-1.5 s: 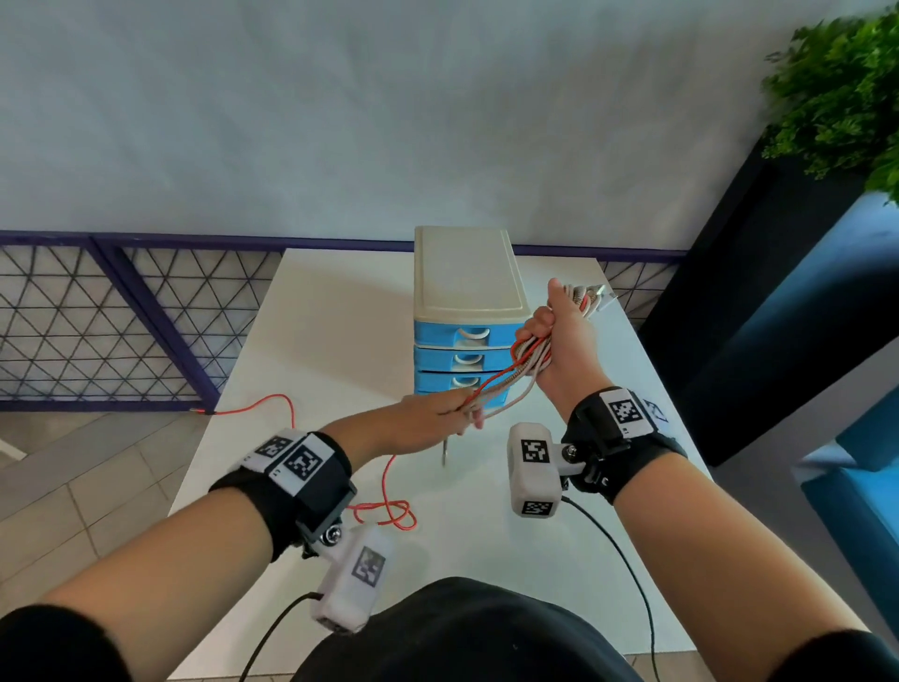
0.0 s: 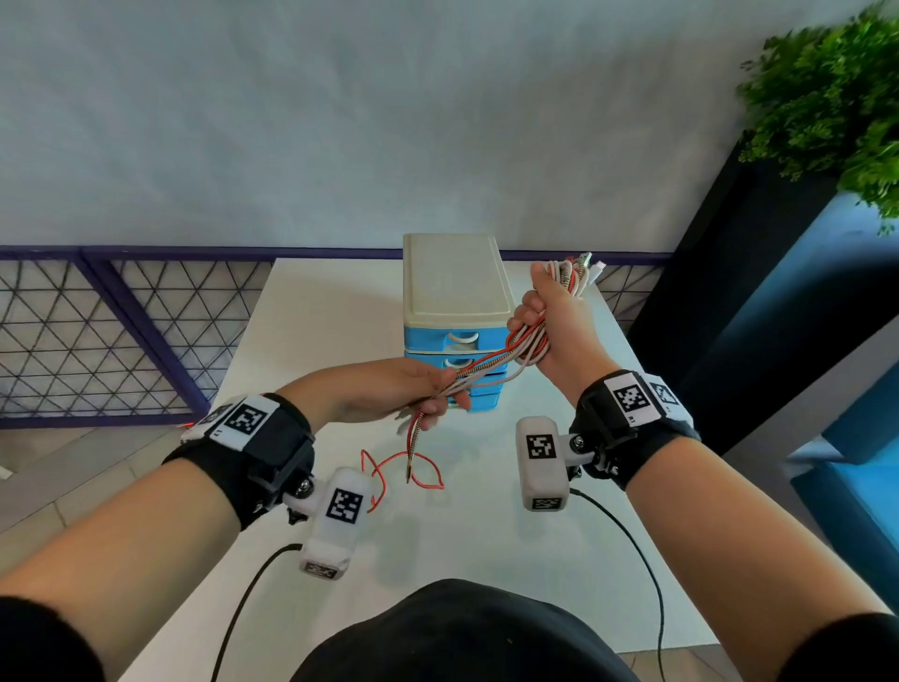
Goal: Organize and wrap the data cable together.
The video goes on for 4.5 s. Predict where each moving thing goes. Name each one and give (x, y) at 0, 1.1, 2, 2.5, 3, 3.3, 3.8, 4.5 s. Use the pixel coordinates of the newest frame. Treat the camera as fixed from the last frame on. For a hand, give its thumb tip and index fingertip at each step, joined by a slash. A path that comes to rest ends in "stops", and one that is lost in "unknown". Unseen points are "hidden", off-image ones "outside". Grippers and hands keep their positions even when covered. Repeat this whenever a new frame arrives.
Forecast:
bundle of red and white data cables: (531, 335) (473, 381) (503, 367) (476, 369) (527, 333) (519, 343) (499, 377) (507, 366)
left hand: (460, 368)/(469, 407) (460, 393)/(479, 281) (420, 332)/(433, 339) (502, 341)/(496, 355) (480, 406)/(476, 436) (459, 378)/(447, 393) (478, 383)/(446, 351) (457, 342)/(471, 349)
right hand: (530, 265)/(542, 290) (432, 366)/(431, 374) (483, 322)/(487, 345) (492, 296)/(443, 344) (519, 292)/(527, 301) (493, 315)/(499, 324) (465, 362)/(460, 364) (479, 321)/(481, 349)

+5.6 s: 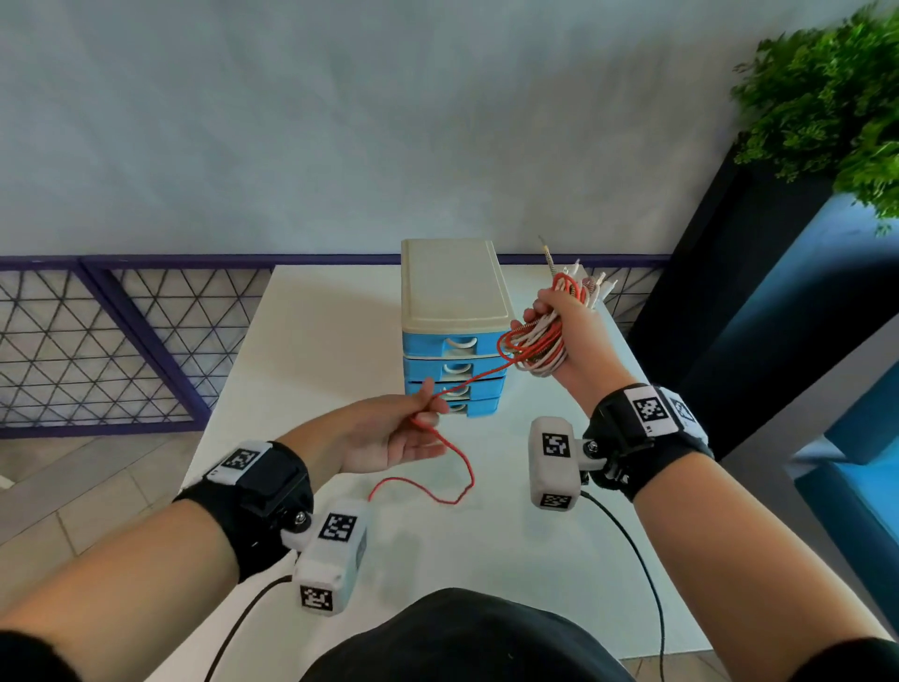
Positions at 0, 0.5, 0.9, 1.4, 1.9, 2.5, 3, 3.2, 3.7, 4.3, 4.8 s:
bundle of red and white data cables: (545, 330) (501, 363) (499, 389) (490, 384) (515, 360) (507, 368) (511, 384) (515, 377) (488, 393) (505, 369) (483, 406)
left hand: (436, 382)/(445, 409) (464, 344)/(456, 365) (467, 361)/(423, 376) (487, 354)/(496, 368) (478, 374)/(473, 392) (445, 376)/(437, 390) (430, 340)/(424, 375) (445, 363)/(465, 368) (494, 382)/(500, 389) (440, 424)/(437, 431) (476, 403)/(469, 347)
right hand: (535, 297)/(539, 305) (476, 342)/(467, 344) (468, 371)/(466, 380) (473, 315)/(442, 363) (493, 338)/(495, 341) (471, 352)/(475, 352) (479, 367)/(485, 378) (479, 342)/(489, 362) (449, 359)/(450, 379) (483, 355)/(482, 355) (458, 393)/(456, 395)

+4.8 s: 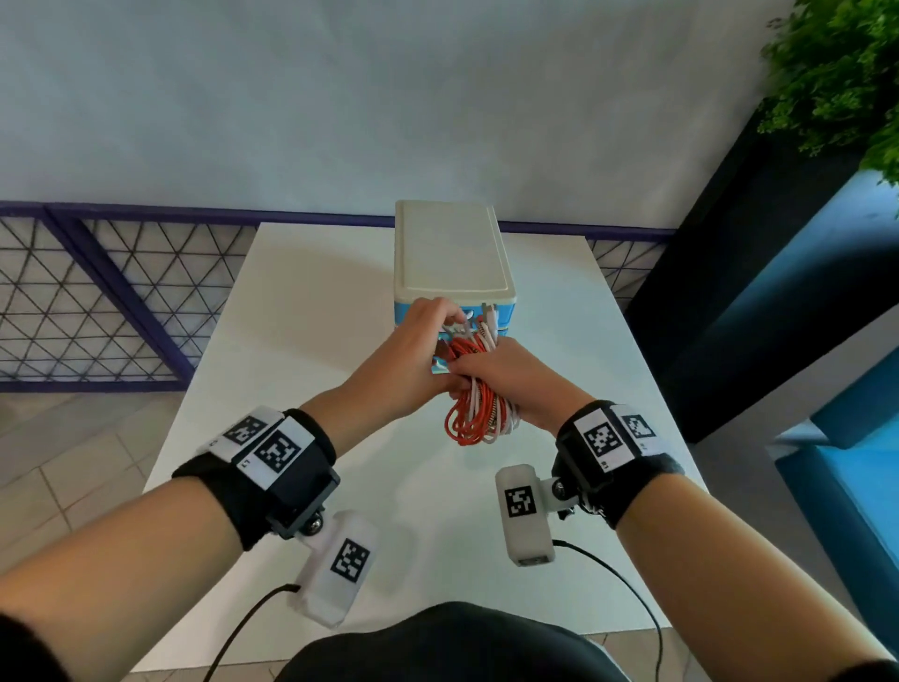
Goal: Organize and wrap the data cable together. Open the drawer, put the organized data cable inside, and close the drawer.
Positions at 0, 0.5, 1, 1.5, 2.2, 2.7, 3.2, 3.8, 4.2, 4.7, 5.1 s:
bundle of red and white data cables: (478, 385) (480, 417) (445, 383) (460, 360) (452, 348) (467, 352) (475, 311) (448, 326) (444, 322) stops
blue plastic drawer: (462, 312) (462, 312) (462, 312) (462, 312) (465, 318) (460, 358) (460, 366) (444, 360) stops
left hand: (471, 382)/(465, 322) (449, 359)/(469, 353) (430, 381)/(445, 371) (438, 310)/(433, 295) (408, 294)/(418, 294) (426, 327)/(420, 293) (437, 382)/(434, 300) (423, 306)/(421, 287) (436, 317)/(426, 291) (433, 332)/(425, 293) (433, 330)/(426, 296)
right hand: (452, 371)/(450, 372) (436, 406)/(437, 404) (448, 404)/(457, 313) (477, 375)/(469, 323) (467, 375)/(453, 313) (485, 387)/(475, 365) (484, 351)/(497, 320) (475, 349)/(486, 346) (452, 343)/(463, 340) (440, 341)/(455, 337) (409, 337)/(454, 339)

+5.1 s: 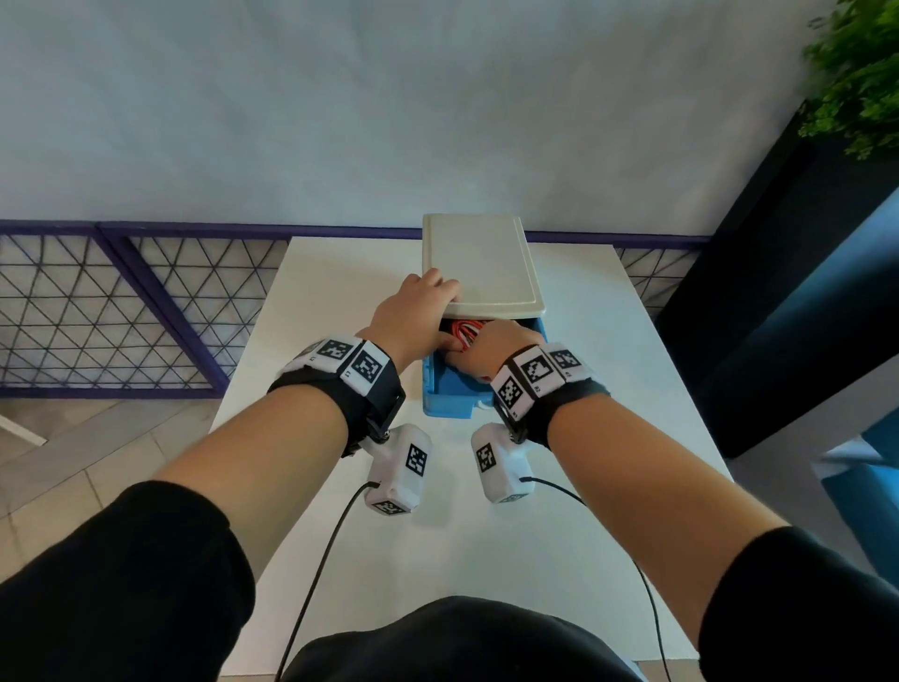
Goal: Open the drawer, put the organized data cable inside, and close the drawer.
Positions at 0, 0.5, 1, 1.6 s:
blue plastic drawer: (471, 378) (471, 378) (482, 378) (481, 353)
left hand: (461, 343)/(454, 309) (464, 349)/(454, 304) (471, 405)/(465, 301) (470, 375)/(471, 316)
right hand: (437, 350)/(481, 352) (489, 380)/(466, 349) (489, 372)/(472, 367) (489, 348)/(480, 348)

